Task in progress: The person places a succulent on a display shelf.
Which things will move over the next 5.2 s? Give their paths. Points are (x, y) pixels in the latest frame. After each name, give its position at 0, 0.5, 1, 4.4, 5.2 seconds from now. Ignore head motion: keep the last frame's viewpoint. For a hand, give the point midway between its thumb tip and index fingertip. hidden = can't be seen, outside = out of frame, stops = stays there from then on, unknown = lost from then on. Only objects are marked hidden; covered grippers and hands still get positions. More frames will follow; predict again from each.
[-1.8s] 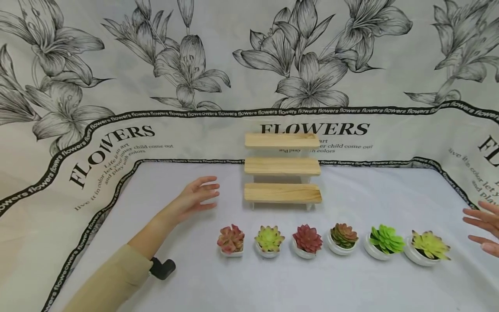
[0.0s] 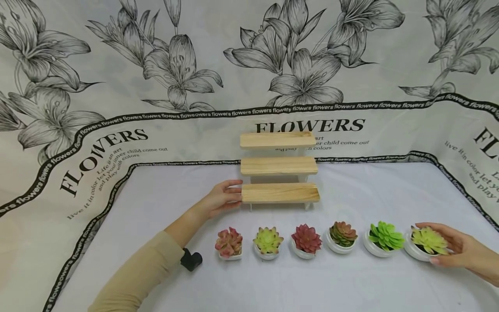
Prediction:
yellow-green succulent in round white pot: (426, 244) (426, 244) (426, 244) (403, 143) (364, 127)
right hand: (427, 237) (430, 239) (425, 236) (409, 141) (372, 126)

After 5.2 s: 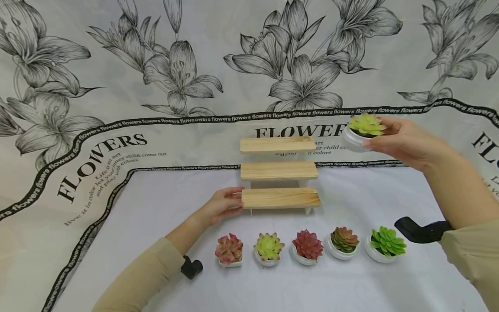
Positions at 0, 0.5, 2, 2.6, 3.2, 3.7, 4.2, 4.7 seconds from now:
yellow-green succulent in round white pot: (363, 132) (337, 127) (273, 136) (262, 135) (256, 134) stops
right hand: (371, 131) (345, 129) (281, 138) (270, 135) (265, 134) (264, 134) (264, 134) (268, 132)

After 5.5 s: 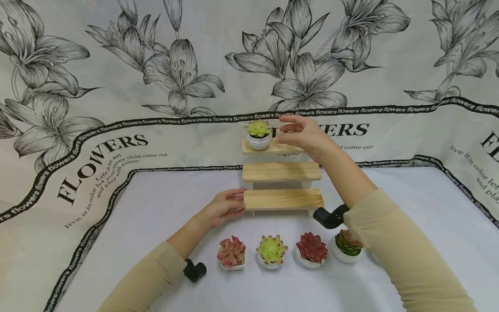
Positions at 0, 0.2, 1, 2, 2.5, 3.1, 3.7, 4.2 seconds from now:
right hand: (285, 129) (292, 130) (318, 142) (366, 170) (390, 195) (397, 217) (403, 227) (403, 237)

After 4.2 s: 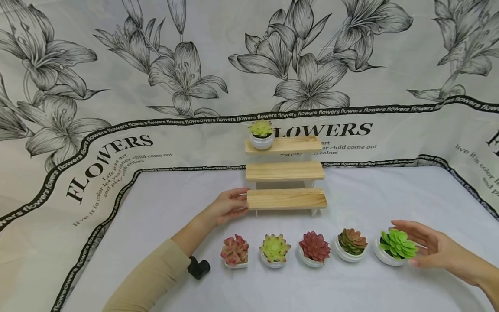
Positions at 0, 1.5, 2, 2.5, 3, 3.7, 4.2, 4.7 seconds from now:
bright green succulent in white pot: (395, 247) hidden (401, 232) (403, 203) (399, 176) (368, 145) (343, 135) (328, 131)

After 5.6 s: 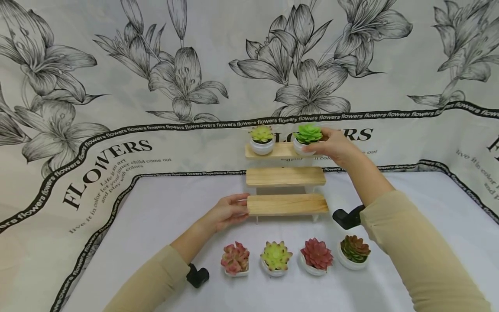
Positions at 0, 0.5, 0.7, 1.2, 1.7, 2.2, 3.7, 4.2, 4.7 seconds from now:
right hand: (313, 138) (310, 138) (311, 138) (312, 138) (325, 134) (342, 137) (381, 206) (375, 230) (366, 244)

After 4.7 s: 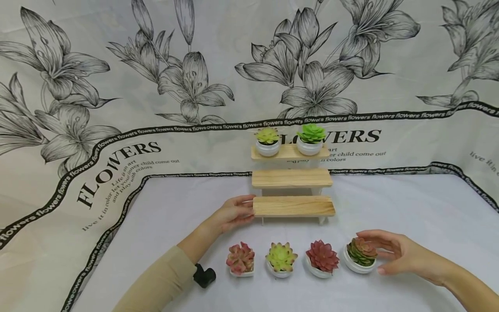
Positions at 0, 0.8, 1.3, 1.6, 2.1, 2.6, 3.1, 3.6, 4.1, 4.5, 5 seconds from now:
green and reddish-brown succulent in white pot: (360, 255) (360, 255) (360, 255) (361, 256) (363, 255) (365, 252) (368, 247) (368, 240) (366, 225) (352, 212) (335, 191)
right hand: (374, 248) (366, 252) (365, 252) (366, 253) (369, 252) (371, 249) (373, 242) (373, 236) (370, 222) (360, 209) (343, 189)

